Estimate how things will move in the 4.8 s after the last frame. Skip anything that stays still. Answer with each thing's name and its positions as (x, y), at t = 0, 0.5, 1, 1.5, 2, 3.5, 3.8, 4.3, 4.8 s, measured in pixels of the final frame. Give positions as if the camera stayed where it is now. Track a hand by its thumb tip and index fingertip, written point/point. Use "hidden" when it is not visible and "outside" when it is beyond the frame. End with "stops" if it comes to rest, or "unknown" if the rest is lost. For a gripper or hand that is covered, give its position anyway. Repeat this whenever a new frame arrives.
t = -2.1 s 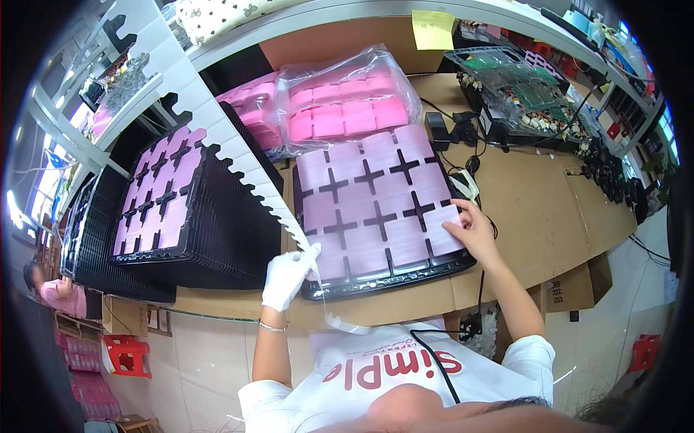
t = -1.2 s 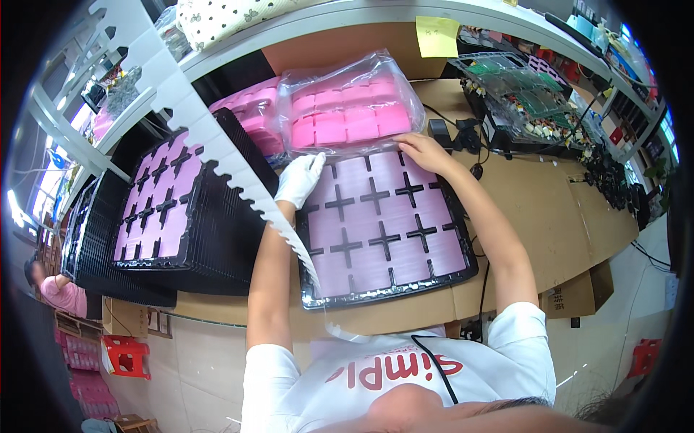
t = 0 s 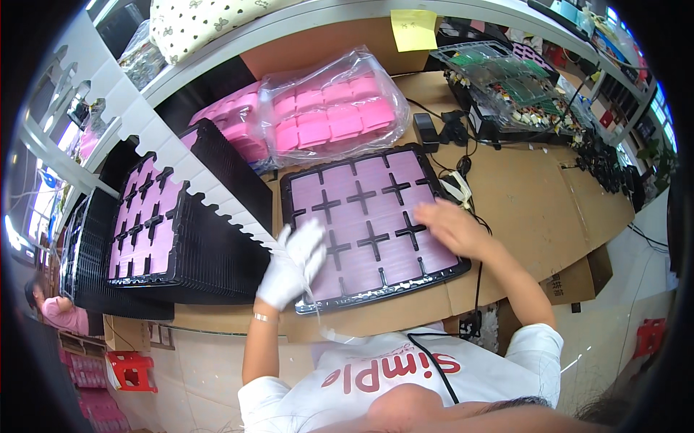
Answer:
pink foam sheet with cross cutouts: (369, 222) (368, 223) (367, 234) (366, 226) (145, 199) (146, 213) stops
black plastic tray: (371, 226) (369, 229) (369, 240) (367, 232) (155, 197) (152, 217) stops
long white strip of adhesive tabs: (179, 162) (179, 162) (179, 162) (179, 162) (179, 162) (273, 231) (231, 247) (240, 220) (236, 212)
left hand: (322, 255)/(321, 234) (308, 285)/(271, 264) (300, 297)/(281, 275) (289, 277)/(272, 253) (88, 251)/(87, 239) (326, 308)/(326, 302) (249, 341)/(256, 338) (306, 283)/(303, 280) (289, 291)/(321, 292)
right hand: (431, 232)/(420, 218) (467, 236)/(454, 220) (475, 247)/(455, 233) (485, 245)/(458, 227) (488, 248)/(467, 222) (357, 304)/(344, 289) (327, 330)/(311, 326) (332, 309)/(324, 307) (330, 300)/(330, 297)

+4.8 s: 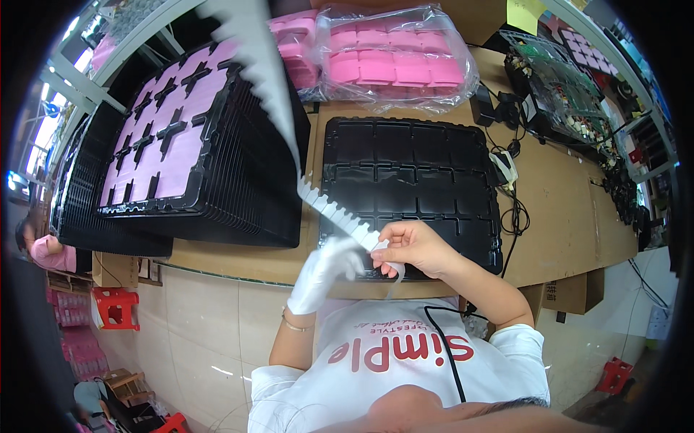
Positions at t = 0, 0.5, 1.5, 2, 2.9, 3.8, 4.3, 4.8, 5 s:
long white strip of adhesive tabs: (290, 135) (290, 132) (304, 127) (309, 127) (293, 119) (266, 113) (263, 118) (267, 115) (269, 114)
left hand: (332, 238)/(364, 244) (337, 211)/(336, 208) (343, 216)/(344, 213) (344, 217)/(344, 213) (349, 210)/(352, 205) (344, 210)/(346, 210) (343, 212)/(346, 211) (348, 217)/(348, 214) (347, 217)/(348, 215)
right hand: (376, 255)/(374, 251) (373, 242)/(374, 235) (355, 132)/(358, 129) (353, 138)/(357, 137) (401, 221)/(403, 218) (466, 139)/(471, 138) (468, 138)/(470, 139) (464, 141)/(471, 140) (463, 141)/(471, 141)

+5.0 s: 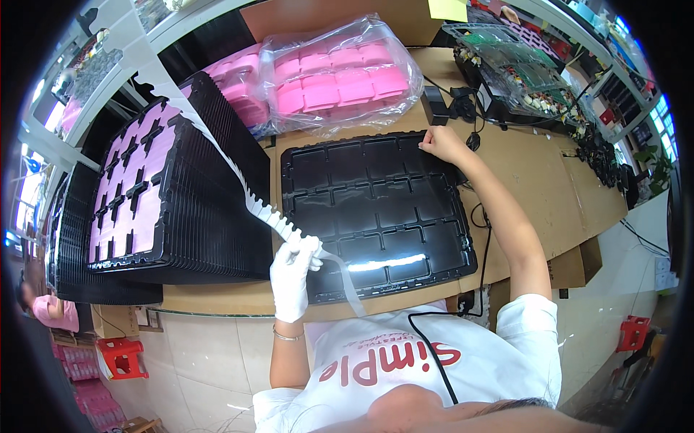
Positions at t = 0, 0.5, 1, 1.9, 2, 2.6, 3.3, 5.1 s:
long white strip of adhesive tabs: (224, 157) (228, 156) (224, 164) (244, 192) (247, 192) (257, 189) (263, 188) (267, 173)
left hand: (311, 244)/(311, 241) (312, 246)/(312, 241) (313, 254)/(310, 250) (289, 288)/(283, 277) (290, 288)/(283, 276) (294, 284)/(294, 279) (297, 284)/(296, 278) (368, 263)/(364, 255)
right hand: (421, 146)/(429, 144) (420, 152)/(426, 148) (375, 210)/(369, 214) (319, 279)/(321, 271) (319, 278)/(321, 270) (321, 277)/(321, 268) (324, 282)/(325, 276) (445, 247)/(451, 244)

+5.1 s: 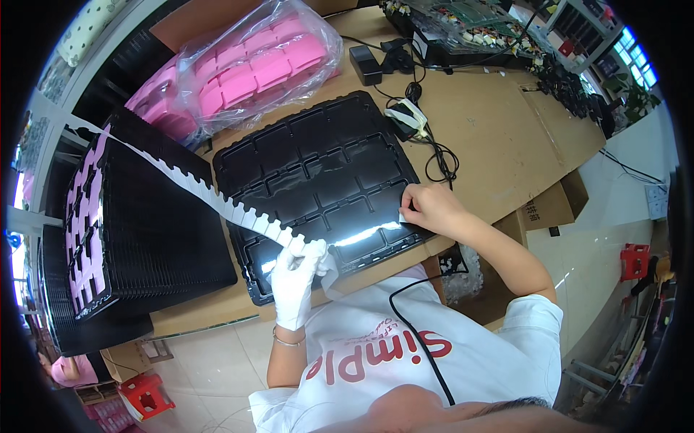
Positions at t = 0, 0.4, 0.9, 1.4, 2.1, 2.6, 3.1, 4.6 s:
long white strip of adhesive tabs: (190, 184) (187, 196) (187, 192) (193, 175) (174, 224) (128, 162) stops
left hand: (316, 248)/(312, 240) (316, 248)/(311, 240) (318, 247)/(312, 238) (318, 249)/(311, 239) (331, 309)/(328, 303) (232, 255)/(237, 251) (275, 118)/(269, 118) (181, 122)/(208, 108)
right hand: (402, 211)/(408, 206) (405, 217)/(408, 213) (402, 210)/(409, 205) (402, 213)/(409, 207) (516, 246)/(518, 246) (567, 200)/(572, 187) (281, 76)/(275, 64) (262, 48)/(272, 32)

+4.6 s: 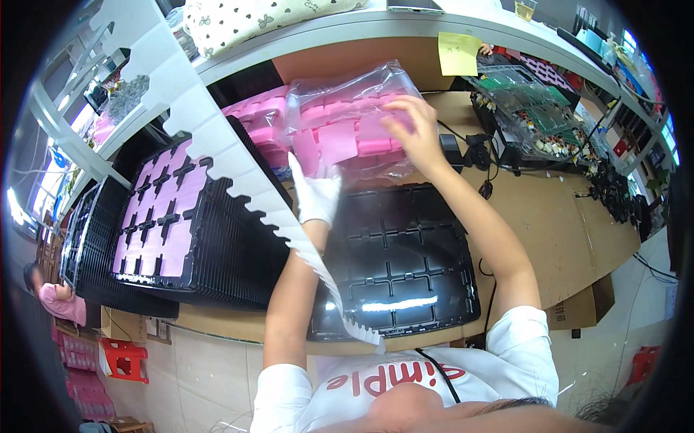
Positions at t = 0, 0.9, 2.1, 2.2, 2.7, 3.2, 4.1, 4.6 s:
black plastic tray: (389, 261) (389, 261) (389, 261) (389, 261) (389, 261) (389, 263) (174, 208) (164, 214)
pink foam sheet with cross cutouts: (338, 143) (386, 242) (387, 256) (388, 255) (389, 258) (389, 260) (167, 201) (158, 209)
left hand: (289, 156)/(312, 151) (322, 274)/(305, 264) (342, 220)/(330, 206) (337, 219)/(325, 204) (321, 328)/(318, 320) (313, 305)/(297, 297) (101, 245)/(103, 238) (215, 257)/(209, 224)
right hand: (382, 123)/(392, 110) (456, 271)/(463, 255) (431, 212)/(433, 193) (436, 207)/(440, 190) (468, 324)/(461, 306) (468, 300)/(471, 271) (472, 305)/(472, 277) (444, 306)/(444, 277)

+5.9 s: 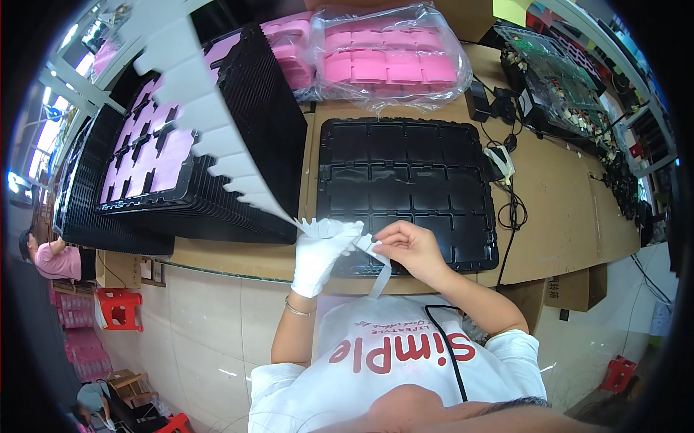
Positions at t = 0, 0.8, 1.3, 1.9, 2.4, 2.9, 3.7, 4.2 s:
long white strip of adhesive tabs: (228, 146) (276, 124) (289, 123) (264, 126) (277, 119) (229, 109) (216, 107) (231, 122)
small white adhesive tab: (372, 246) (345, 139) (347, 139) (345, 138) hidden hidden hidden hidden
small white adhesive tab: hidden hidden hidden hidden (368, 220) (456, 141) (456, 142) hidden
left hand: (357, 228)/(353, 230) (337, 211)/(333, 212) (338, 210)/(335, 213) (336, 212)/(333, 210) (364, 205)/(363, 207) (356, 208)/(355, 212) (358, 210)/(355, 216) (360, 221)/(359, 221)
right hand: (377, 250)/(378, 244) (348, 134)/(351, 131) (351, 134)/(354, 131) (351, 130)/(350, 132) (378, 224)/(379, 217) (458, 139)/(461, 137) (455, 138)/(461, 136) (438, 170)/(428, 174)

